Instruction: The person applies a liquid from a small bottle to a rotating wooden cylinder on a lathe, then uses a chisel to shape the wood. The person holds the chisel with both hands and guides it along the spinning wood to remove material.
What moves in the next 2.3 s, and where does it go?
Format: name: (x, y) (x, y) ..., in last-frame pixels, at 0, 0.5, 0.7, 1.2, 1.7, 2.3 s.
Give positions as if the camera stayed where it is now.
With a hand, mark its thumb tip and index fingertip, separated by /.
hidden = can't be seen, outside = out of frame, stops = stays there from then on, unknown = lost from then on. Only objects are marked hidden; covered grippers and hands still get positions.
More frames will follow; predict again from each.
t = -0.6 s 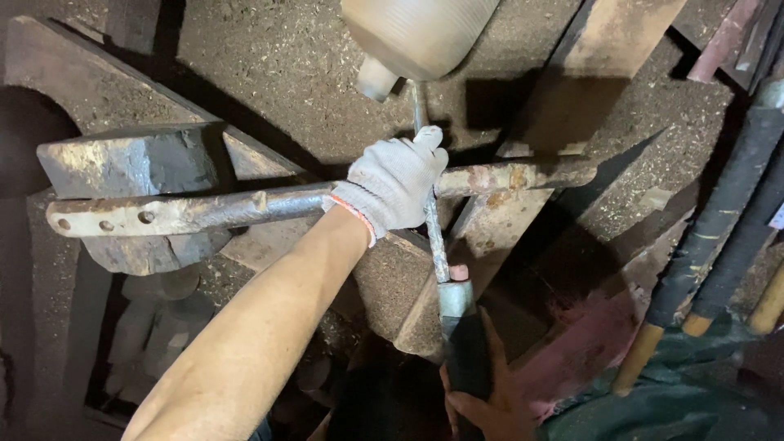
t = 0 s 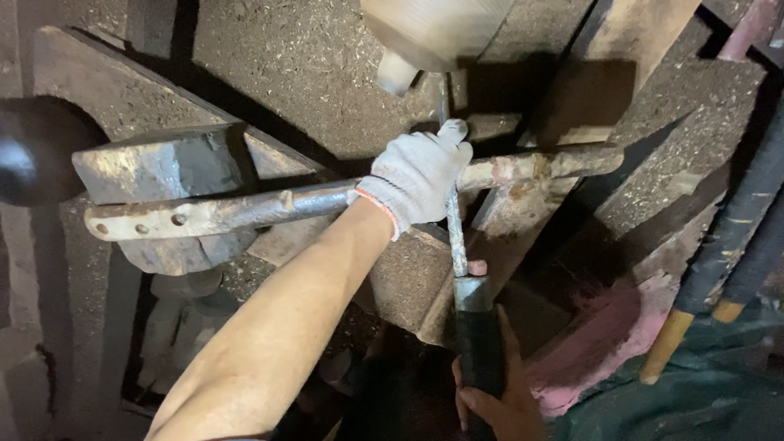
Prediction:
long metal chisel with black wrapped handle: (461, 266) (445, 270) (444, 270) (464, 269) (476, 272) (475, 273)
left hand: (446, 184)/(452, 164) (433, 190)/(448, 166) (434, 187)/(444, 163) (443, 182)/(445, 173) stops
right hand: (467, 395)/(500, 312) (438, 399)/(479, 315) (446, 399)/(481, 313) (487, 396)/(502, 306) (509, 393)/(513, 304) (510, 391)/(516, 304)

